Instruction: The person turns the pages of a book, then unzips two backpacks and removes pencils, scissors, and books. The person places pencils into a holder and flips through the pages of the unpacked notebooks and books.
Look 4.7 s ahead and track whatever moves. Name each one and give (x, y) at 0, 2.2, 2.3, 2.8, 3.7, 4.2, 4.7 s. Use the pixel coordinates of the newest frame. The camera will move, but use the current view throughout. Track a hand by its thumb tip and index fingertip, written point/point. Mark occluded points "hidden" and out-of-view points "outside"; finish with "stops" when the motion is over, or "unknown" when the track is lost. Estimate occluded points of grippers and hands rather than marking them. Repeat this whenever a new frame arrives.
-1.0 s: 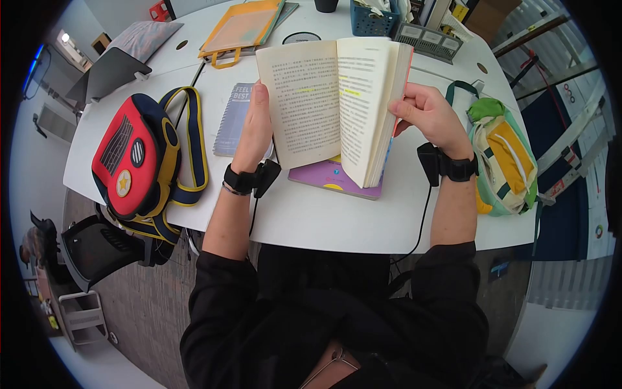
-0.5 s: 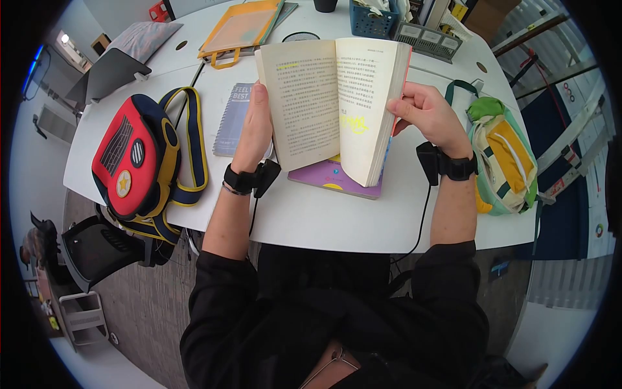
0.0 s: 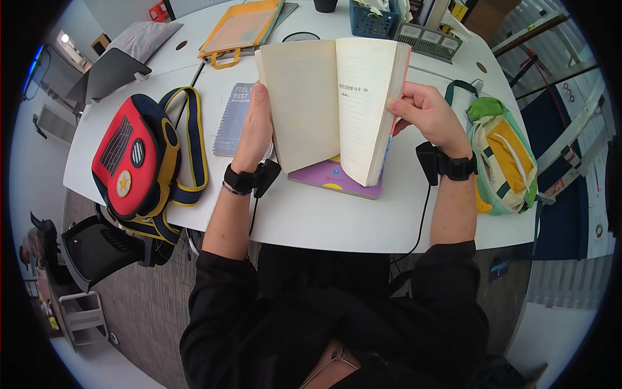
left hand: (257, 86)/(281, 80) (259, 84)/(280, 78) (257, 85)/(282, 79) (281, 94)/(283, 82) stops
right hand: (389, 103)/(378, 100) (388, 103)/(377, 100) (388, 103)/(376, 100) (400, 100)/(390, 100) (407, 107)/(401, 113) (401, 105)/(394, 110) (395, 109)/(390, 116)

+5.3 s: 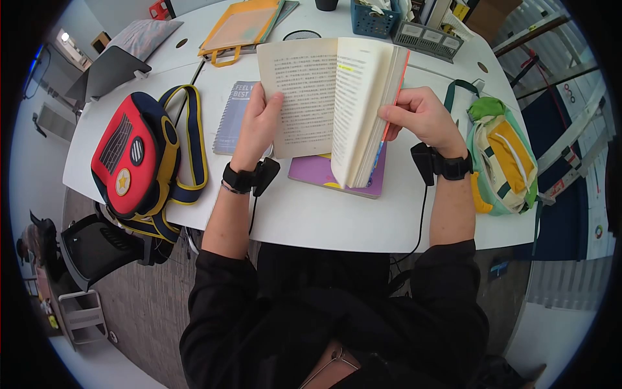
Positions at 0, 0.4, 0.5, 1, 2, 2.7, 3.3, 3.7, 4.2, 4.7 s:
orange and blue paperback book: (336, 104) (335, 105) (335, 105) (335, 105) (334, 105) (334, 105) (367, 100) (373, 88) (336, 87) (326, 133)
left hand: (280, 92)/(283, 84) (266, 84)/(283, 84) (260, 82)/(282, 81) (258, 81)/(287, 84) (258, 81)/(286, 84) (264, 84)/(282, 81) (326, 151)/(348, 121) (355, 164)/(351, 116) (300, 113)/(305, 107) (303, 161)/(284, 145)

